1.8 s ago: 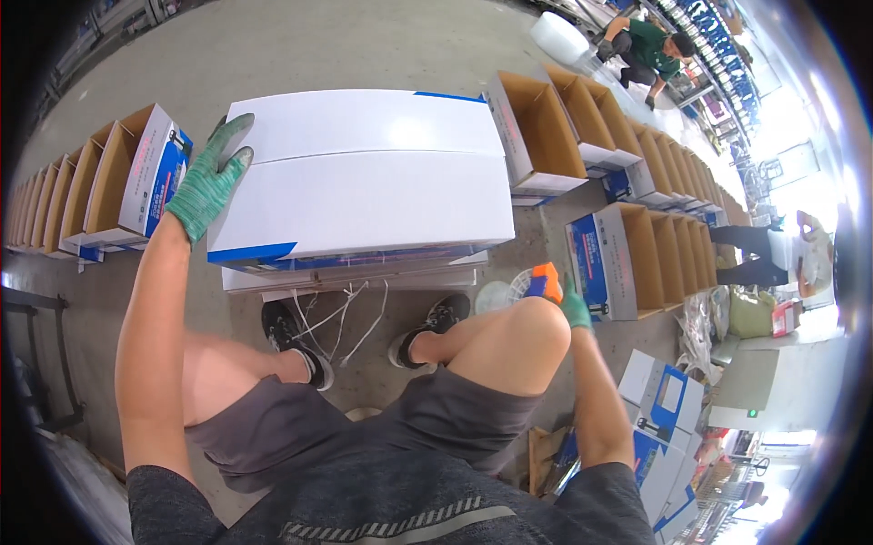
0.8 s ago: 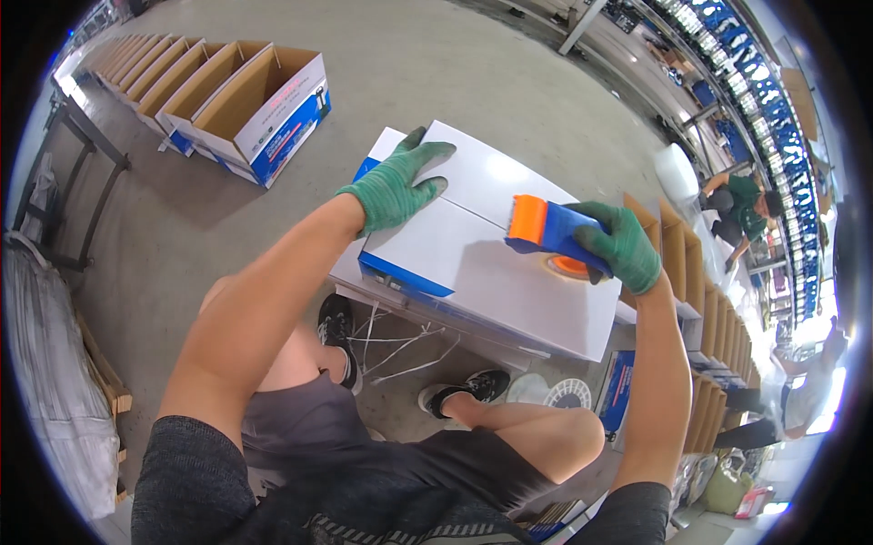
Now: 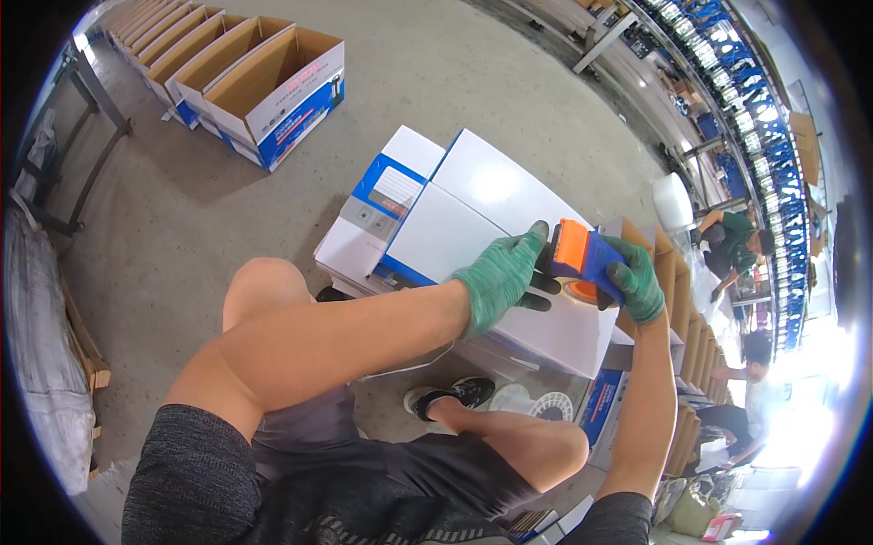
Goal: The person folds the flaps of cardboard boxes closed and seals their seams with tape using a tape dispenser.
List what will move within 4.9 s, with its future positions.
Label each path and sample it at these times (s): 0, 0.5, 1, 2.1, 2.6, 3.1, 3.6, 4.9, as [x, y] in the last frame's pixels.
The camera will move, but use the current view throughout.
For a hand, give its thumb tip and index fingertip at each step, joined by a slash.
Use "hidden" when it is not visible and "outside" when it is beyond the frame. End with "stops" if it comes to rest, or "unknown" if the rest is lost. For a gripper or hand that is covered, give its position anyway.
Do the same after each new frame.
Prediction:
blue and orange tape dispenser: [584, 259] [584, 249] [552, 240] [646, 336] [630, 327] [565, 415] hidden [559, 419]
white and blue cardboard box: [494, 245] [494, 245] [500, 255] [552, 270] [548, 272] [546, 271] [566, 292] [599, 422]
left hand: [543, 220]/[558, 253] [503, 188]/[500, 201] [402, 198]/[397, 208] [454, 265]/[492, 222] [604, 335]/[613, 319] [612, 331]/[606, 317] [454, 202]/[473, 159] [594, 370]/[618, 356]
right hand: [614, 268]/[591, 245] [607, 259]/[587, 241] [569, 245]/[564, 234] [650, 340]/[656, 334] [610, 336]/[616, 330] [555, 410]/[573, 408] [599, 323]/[602, 313] [556, 475]/[557, 478]

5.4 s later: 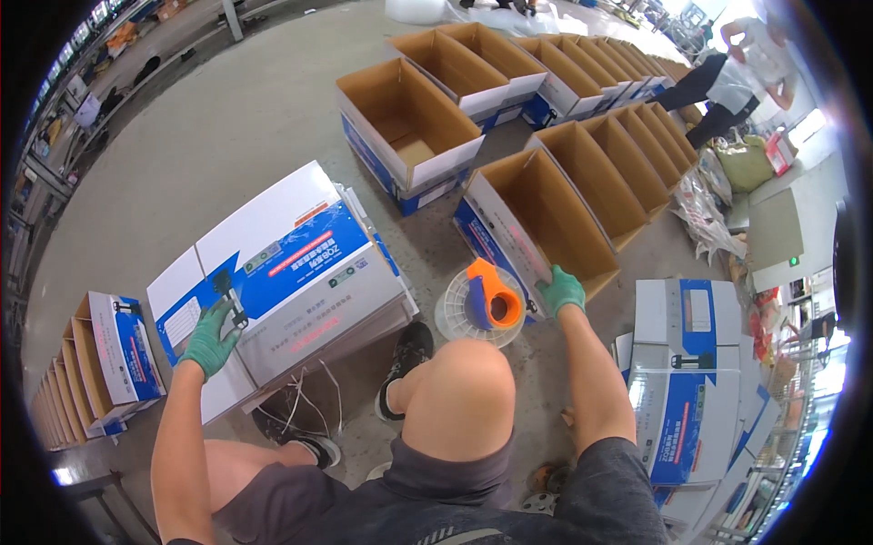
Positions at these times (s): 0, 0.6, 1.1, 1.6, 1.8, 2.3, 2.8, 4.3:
white and blue cardboard box: [535, 229] [524, 223] [453, 268] stops
white and blue cardboard box: [280, 286] [272, 290] [261, 295] [223, 277] [171, 276] [155, 366] [143, 313] [172, 304]
left hand: [238, 336]/[236, 305] [215, 345]/[209, 322] [184, 355]/[186, 358] [132, 333]/[145, 340] [86, 351]/[95, 339] [65, 364]/[71, 359] [54, 335]/[71, 304] [142, 347]/[103, 315]
right hand: [541, 284]/[553, 271] [546, 275]/[565, 258] [392, 256]/[405, 236] [386, 244]/[394, 239] [375, 196]/[369, 165] [296, 263]/[306, 241] [248, 174]/[272, 159] [195, 147]/[189, 124]

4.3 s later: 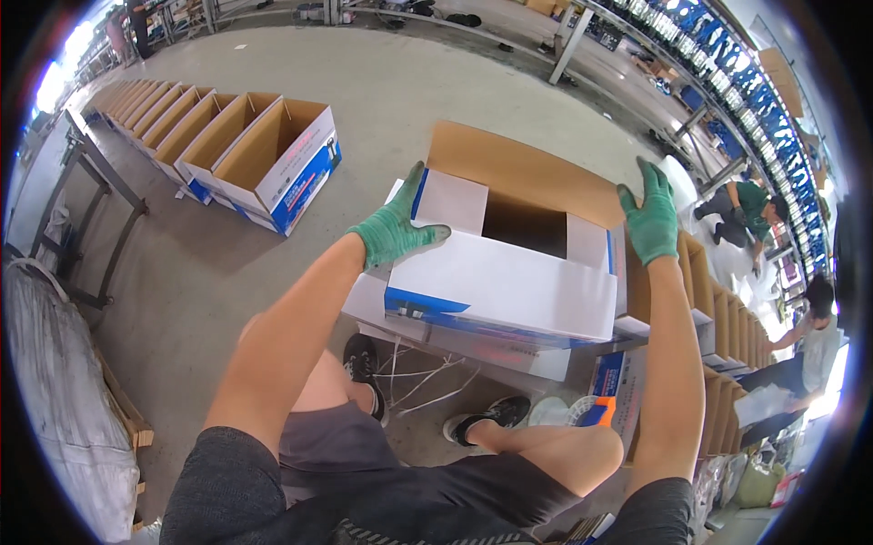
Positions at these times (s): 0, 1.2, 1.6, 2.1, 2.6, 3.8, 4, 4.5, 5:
blue and orange tape dispenser: [597, 413] [597, 413] [601, 409] [655, 279] [563, 257] [562, 254] [554, 251] [534, 249] [591, 264]
white and blue cardboard box: [507, 245] [511, 275] [514, 276] [502, 272] [495, 267] [482, 262] [482, 262] [491, 267] [500, 271]
left hand: [449, 233]/[421, 163] [427, 212]/[434, 190] [427, 212]/[433, 189] [429, 214]/[437, 190] [432, 212]/[443, 189] [526, 235]/[537, 247] [478, 210]/[478, 219] [398, 234]/[395, 240] [446, 290]/[477, 221]
right hand: [613, 201]/[620, 185] [611, 294]/[616, 270] [590, 419]/[618, 403] [671, 290]/[665, 267] [582, 263]/[569, 243] [587, 262]/[573, 248] [579, 260]/[567, 245] [554, 251]/[551, 240] [605, 270]/[606, 268]

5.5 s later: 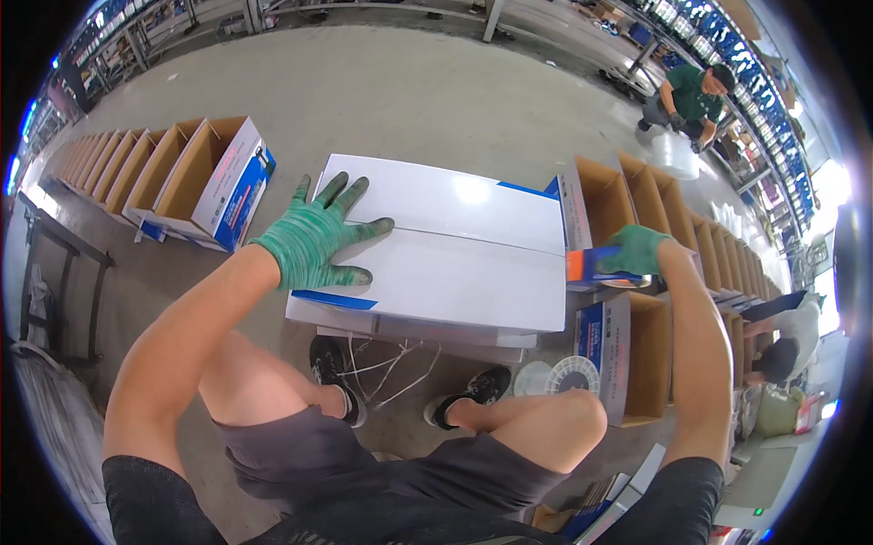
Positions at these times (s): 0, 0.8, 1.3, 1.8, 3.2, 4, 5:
blue and orange tape dispenser: [600, 266] [594, 301] [585, 365] [579, 375] stops
white and blue cardboard box: [434, 248] [423, 239] [429, 245] [421, 249] [260, 195] [257, 190] [210, 177]
white and blue cardboard box: [423, 332] [423, 332] [423, 332] [423, 332] [423, 332] [381, 246] [410, 262]
left hand: [361, 278]/[383, 220] [574, 282]/[576, 268] [406, 219]/[415, 186] [317, 175]/[320, 175] [243, 244]/[248, 242] [298, 204]/[294, 211] [310, 239]/[308, 235]
right hand: [604, 267]/[613, 254] [591, 305]/[598, 289] [596, 289]/[593, 283] [552, 261]/[553, 247] [465, 218]/[454, 219] [465, 284]/[459, 276] [547, 306]/[550, 299]

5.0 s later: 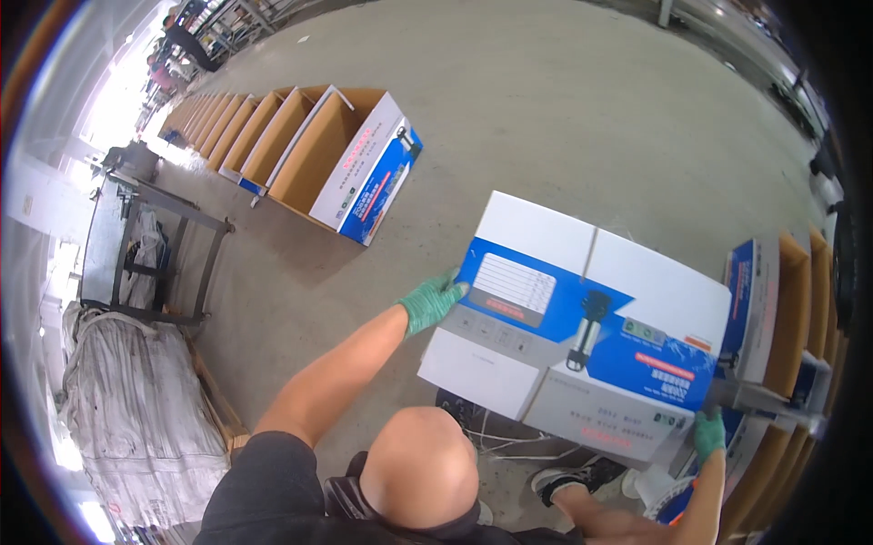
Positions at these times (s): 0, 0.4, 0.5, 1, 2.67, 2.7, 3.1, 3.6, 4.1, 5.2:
white and blue cardboard box: [580, 327] [588, 325] [608, 308] [650, 430] [648, 394] [646, 393] [659, 361] [653, 393] [621, 395] [629, 372]
left hand: [465, 279]/[463, 266] [469, 240]/[460, 245] [448, 208]/[436, 213] [385, 179]/[360, 164] [594, 296]/[543, 175] [594, 296]/[542, 176] [548, 269]/[535, 204] [554, 361]/[524, 235] [542, 306]/[552, 258] [526, 307]/[535, 256]
right hand: [695, 412]/[701, 401] [684, 415]/[683, 409] [703, 411]/[703, 403] unknown

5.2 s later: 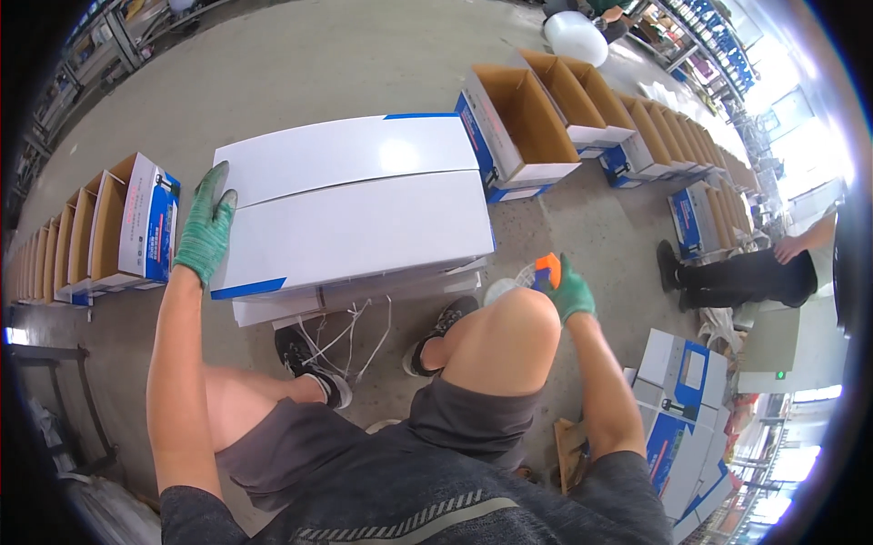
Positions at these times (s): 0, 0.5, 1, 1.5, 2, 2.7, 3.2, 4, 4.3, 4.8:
blue and orange tape dispenser: [547, 274] [529, 136] [348, 169] [361, 161] [365, 159] [358, 156] [309, 168] [304, 176] [559, 143] [521, 171]
white and blue cardboard box: [352, 204] [340, 204] [313, 208] [296, 212] [296, 212] [296, 212] [296, 212] [311, 214] [327, 208] [349, 199]
left hand: [233, 196]/[226, 168] [240, 197]/[231, 166] [233, 188]/[224, 160] [308, 168]/[353, 186] [326, 166]/[361, 164] [326, 160]/[340, 174] [178, 215]/[190, 221] [276, 241]/[264, 167] [278, 259]/[276, 186] [341, 243]/[348, 178]
right hand: [546, 277]/[566, 255] [558, 148]/[546, 131] [380, 151]/[379, 142] [402, 142]/[397, 140] [402, 143]/[399, 140] [399, 139]/[397, 135] [352, 157]/[363, 142] [344, 161]/[362, 164] [560, 147]/[565, 137] [507, 184]/[526, 172]

